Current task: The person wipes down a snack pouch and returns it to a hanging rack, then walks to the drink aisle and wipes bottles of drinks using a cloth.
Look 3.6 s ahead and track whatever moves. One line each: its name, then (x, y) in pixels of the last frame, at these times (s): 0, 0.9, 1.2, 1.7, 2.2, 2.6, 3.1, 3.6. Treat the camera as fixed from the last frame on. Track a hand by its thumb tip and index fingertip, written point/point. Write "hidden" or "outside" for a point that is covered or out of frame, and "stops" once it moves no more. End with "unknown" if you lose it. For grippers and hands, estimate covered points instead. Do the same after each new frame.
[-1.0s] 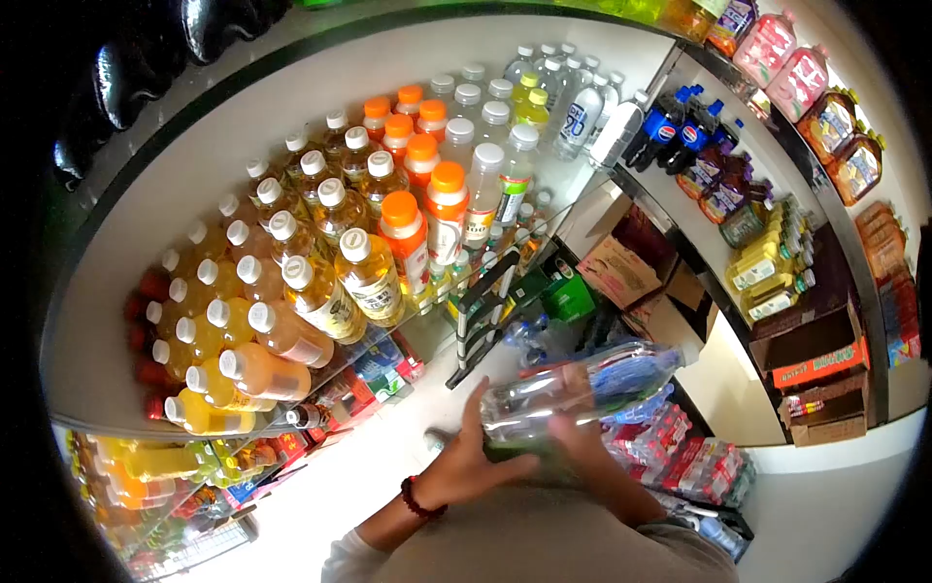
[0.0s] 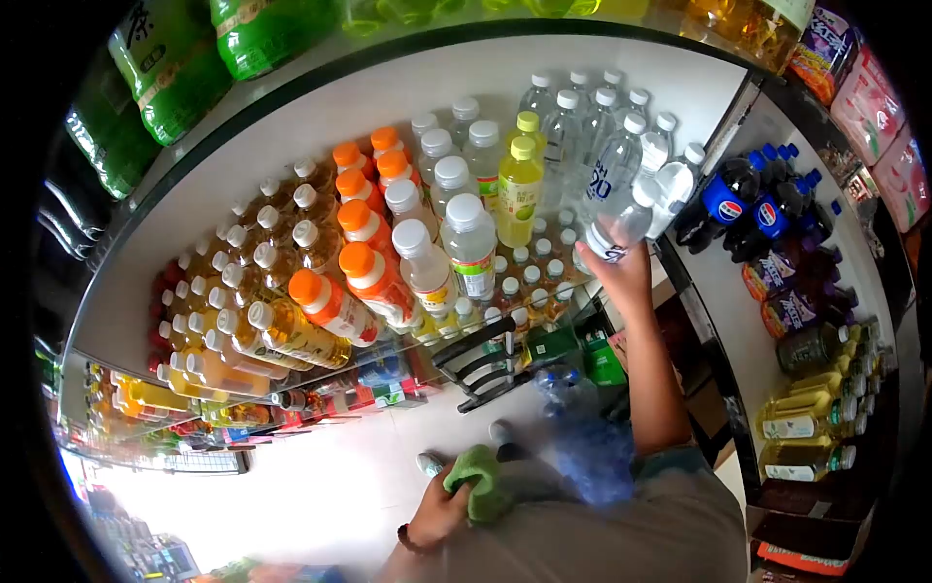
clear water bottle with white cap: (622, 222) (581, 190) (585, 183) hidden hidden hidden hidden hidden
green cleaning cloth: (478, 482) (468, 489) (442, 500) (347, 510) (287, 572) outside (235, 573) (190, 527)
left hand: (471, 483)/(477, 461) (463, 492)/(465, 465) (436, 507)/(436, 478) (344, 522)/(338, 499) (288, 579)/(283, 565) outside/(266, 576) (236, 576)/(230, 568) (191, 533)/(190, 524)
right hand: (582, 245)/(601, 226) (566, 242)/(595, 220) (560, 234)/(583, 218) (357, 453)/(357, 442) (273, 545)/(266, 538) (256, 562)/(251, 557) (222, 547)/(220, 546) (191, 506)/(188, 503)

